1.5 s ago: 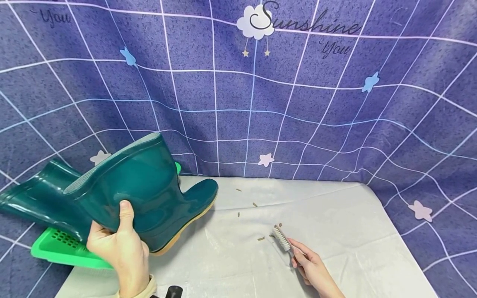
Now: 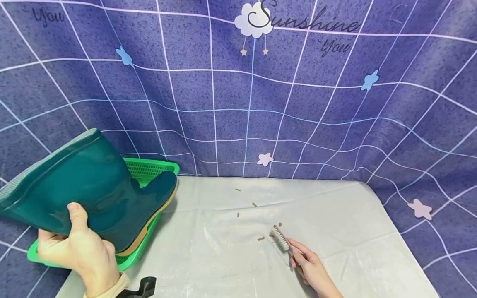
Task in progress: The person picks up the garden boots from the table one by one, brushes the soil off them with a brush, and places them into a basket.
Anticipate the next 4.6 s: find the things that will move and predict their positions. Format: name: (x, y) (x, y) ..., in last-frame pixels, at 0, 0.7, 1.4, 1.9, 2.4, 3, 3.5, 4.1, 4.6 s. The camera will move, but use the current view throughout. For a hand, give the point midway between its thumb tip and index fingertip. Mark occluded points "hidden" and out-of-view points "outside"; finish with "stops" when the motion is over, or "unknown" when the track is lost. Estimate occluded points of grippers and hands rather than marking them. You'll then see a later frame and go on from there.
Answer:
dark green rubber garden boot: (91, 196) (80, 197) (85, 201) (85, 206) (86, 211) stops
small grey scrub brush: (285, 244) (284, 244) (285, 245) (285, 244) (284, 244) (285, 244) (285, 244) (287, 243) (299, 239)
left hand: (64, 198) (53, 196) (61, 197) unknown
right hand: (284, 243) (284, 242) (285, 243) (285, 243) (284, 243) (284, 242) (284, 243) (286, 242) (298, 238)

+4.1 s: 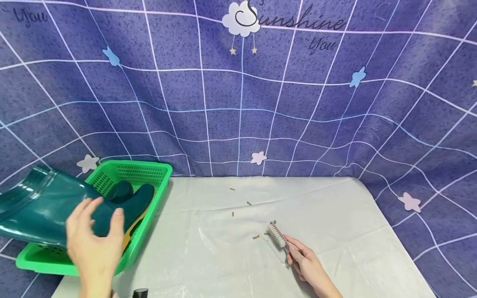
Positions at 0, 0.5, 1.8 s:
small grey scrub brush: (281, 241) (293, 236) hidden
left hand: (107, 204) (184, 227) unknown
right hand: (280, 240) (291, 235) unknown

